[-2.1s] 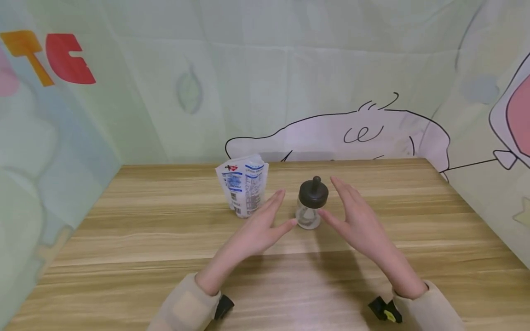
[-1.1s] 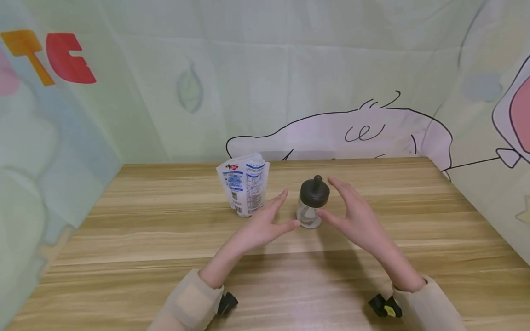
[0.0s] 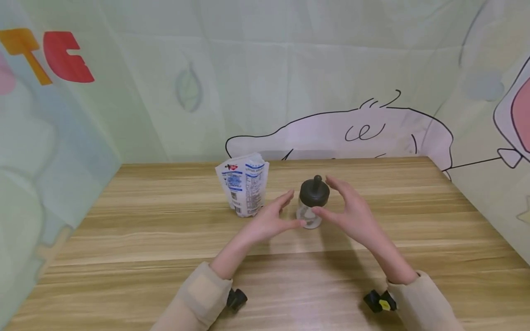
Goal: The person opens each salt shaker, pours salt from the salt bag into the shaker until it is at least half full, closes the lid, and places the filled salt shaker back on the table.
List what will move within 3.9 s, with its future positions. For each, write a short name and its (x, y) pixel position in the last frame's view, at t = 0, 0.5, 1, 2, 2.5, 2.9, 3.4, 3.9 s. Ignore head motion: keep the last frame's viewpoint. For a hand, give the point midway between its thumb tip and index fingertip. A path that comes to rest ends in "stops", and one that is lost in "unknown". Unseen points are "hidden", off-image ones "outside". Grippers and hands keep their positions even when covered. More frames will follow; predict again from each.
left hand: (289, 204) (293, 201) (294, 201) (301, 199) (303, 200) stops

